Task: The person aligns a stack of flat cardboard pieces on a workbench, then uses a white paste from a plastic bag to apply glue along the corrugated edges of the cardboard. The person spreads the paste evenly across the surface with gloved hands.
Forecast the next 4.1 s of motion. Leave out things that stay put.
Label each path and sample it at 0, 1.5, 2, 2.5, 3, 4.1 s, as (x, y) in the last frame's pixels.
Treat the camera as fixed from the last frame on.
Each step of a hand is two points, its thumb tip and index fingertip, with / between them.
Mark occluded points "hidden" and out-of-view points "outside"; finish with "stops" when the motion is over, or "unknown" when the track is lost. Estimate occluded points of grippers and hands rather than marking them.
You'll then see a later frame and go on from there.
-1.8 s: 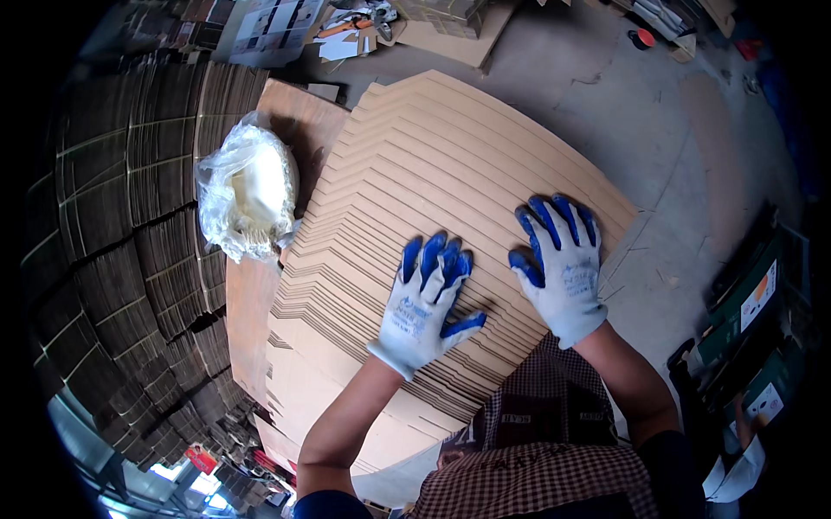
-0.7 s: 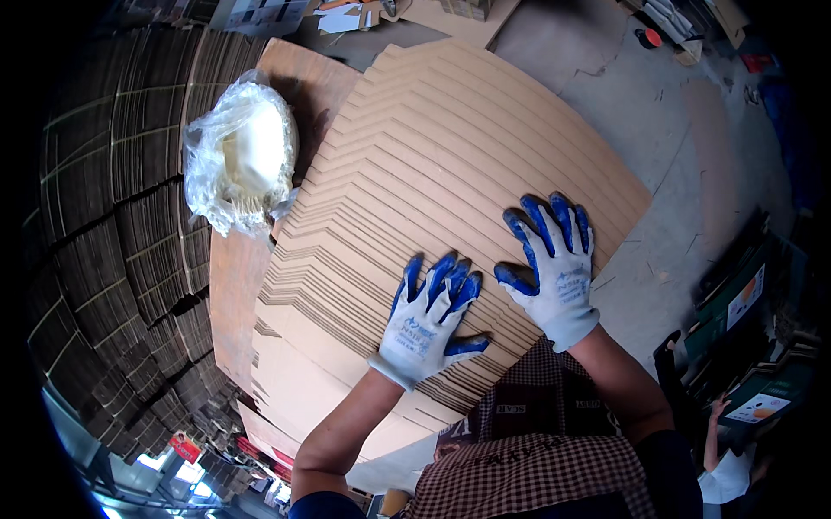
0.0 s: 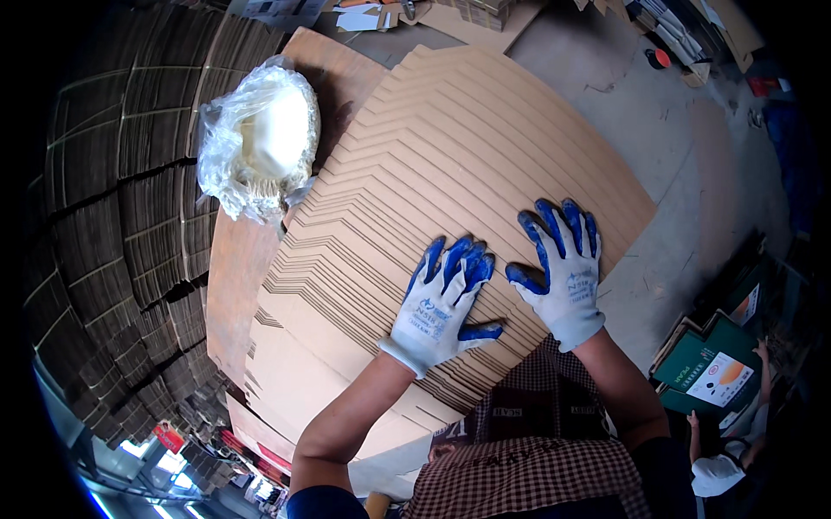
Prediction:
fanned stack of flat brown cardboard sheets: (439, 231) (432, 249) (417, 254) (409, 263) (417, 258) hidden
left hand: (500, 335)/(492, 257) (478, 348)/(470, 281) (471, 348)/(462, 284) (463, 338)/(458, 282) (463, 332)/(459, 282) unknown
right hand: (516, 268)/(527, 218) (487, 307)/(502, 244) (488, 296)/(501, 237) (484, 283)/(497, 228) (484, 278)/(495, 223) unknown

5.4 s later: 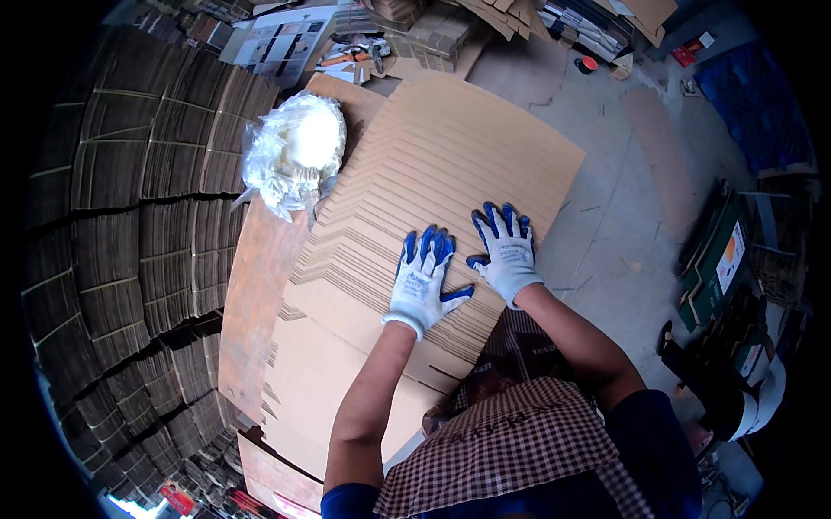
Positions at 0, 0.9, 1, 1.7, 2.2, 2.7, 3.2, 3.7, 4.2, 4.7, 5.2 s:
fanned stack of flat brown cardboard sheets: (413, 234) (411, 243) (409, 245) (412, 244) (401, 249) (398, 253) (397, 252) (404, 247) stops
left hand: (470, 292)/(452, 238) (462, 306)/(451, 256) (464, 308)/(450, 256) (454, 305)/(445, 260) (346, 241)/(333, 210) (312, 245)/(309, 228) (299, 224)/(302, 223) (309, 229)/(302, 230) (455, 298)/(457, 282) (460, 294)/(456, 279) (458, 286)/(451, 279)

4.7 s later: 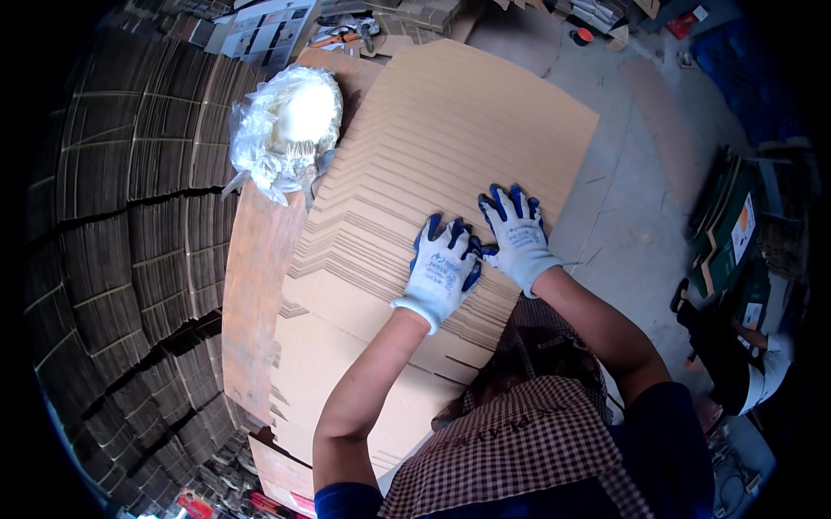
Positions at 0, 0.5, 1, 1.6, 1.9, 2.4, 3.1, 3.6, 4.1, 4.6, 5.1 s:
fanned stack of flat brown cardboard sheets: (415, 223) (413, 224) (415, 225) (414, 226) (413, 226) (414, 232) (421, 240) stops
left hand: (479, 269)/(472, 253) (474, 262)/(466, 255) (468, 265)/(463, 258) (480, 268)/(463, 266) (478, 266)/(468, 258) (415, 256)/(418, 237) stops

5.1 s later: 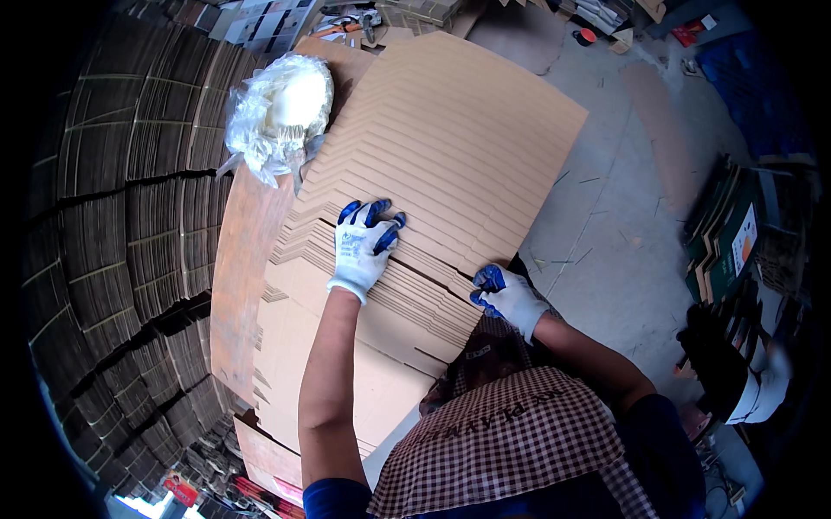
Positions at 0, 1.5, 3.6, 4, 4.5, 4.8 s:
fanned stack of flat brown cardboard sheets: (404, 226) (395, 233) (391, 244) (389, 248) (386, 252) (385, 257)
right hand: (475, 294)/(475, 282) (448, 256)/(457, 231) (442, 271)/(454, 245) (442, 270)/(453, 245) (443, 270)/(453, 242) (426, 290)/(438, 266)

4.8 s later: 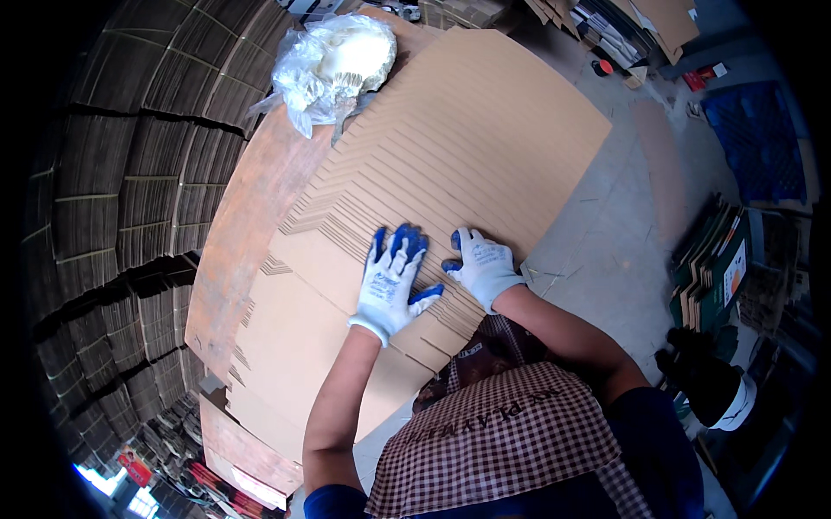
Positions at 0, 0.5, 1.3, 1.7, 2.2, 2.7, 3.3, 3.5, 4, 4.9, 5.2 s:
fanned stack of flat brown cardboard sheets: (412, 224) (401, 228) (401, 235) (399, 236) (397, 237) (393, 243) (392, 245) (390, 247) stops
left hand: (437, 290)/(422, 240) (446, 300)/(430, 245) (439, 311)/(420, 252) (438, 312)/(419, 253) (434, 317)/(416, 258) (434, 318)/(415, 259) (431, 321)/(411, 264) (430, 321)/(412, 265) (373, 307)/(357, 272) (402, 326)/(387, 283) (399, 326)/(386, 284)
right hand: (446, 265)/(461, 243) (448, 262)/(461, 237) (449, 260)/(460, 235) (440, 269)/(450, 249) (441, 270)/(452, 247) (426, 280)/(441, 256) (428, 277)/(441, 253) (428, 277)/(441, 252) (404, 292)/(415, 271) stops

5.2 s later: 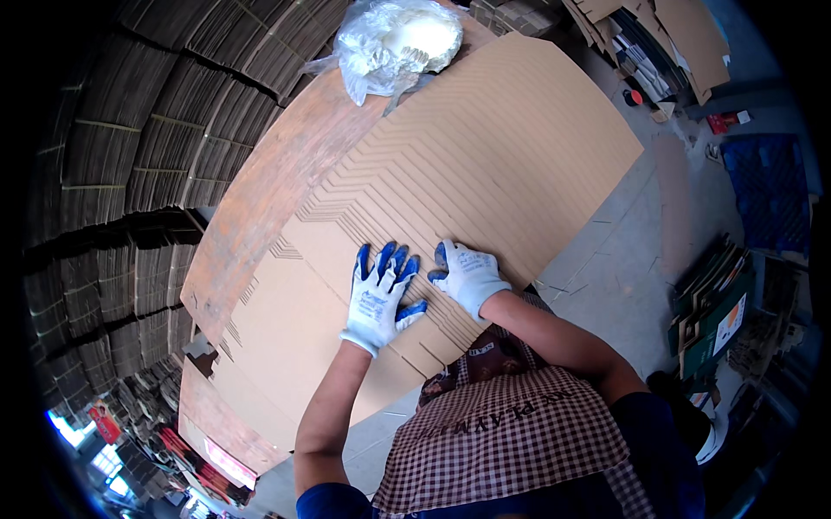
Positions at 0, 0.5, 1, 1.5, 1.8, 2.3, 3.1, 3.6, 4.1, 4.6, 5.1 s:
fanned stack of flat brown cardboard sheets: (422, 231) (432, 226) (432, 216) (436, 214) (442, 209) (437, 205) (438, 206) (440, 205) (446, 206) (444, 212) (438, 217)
left hand: (423, 306)/(417, 261) (433, 289)/(424, 243) (432, 294)/(421, 246) (435, 292)/(425, 244) (454, 277)/(443, 229) (433, 261)/(427, 222) (448, 269)/(448, 219) (446, 270)/(444, 222) (432, 254)/(435, 215) (449, 297)/(446, 239) (445, 297)/(435, 238)
right hand: (431, 273)/(446, 254) (575, 239)/(584, 235) (558, 235)/(547, 230) (562, 241)/(558, 242) (583, 228)/(575, 223) (581, 238)/(590, 220) (482, 258)/(484, 244) (484, 257)/(485, 243) (498, 300)/(508, 280) (468, 279)/(475, 259) (468, 279)/(479, 257)

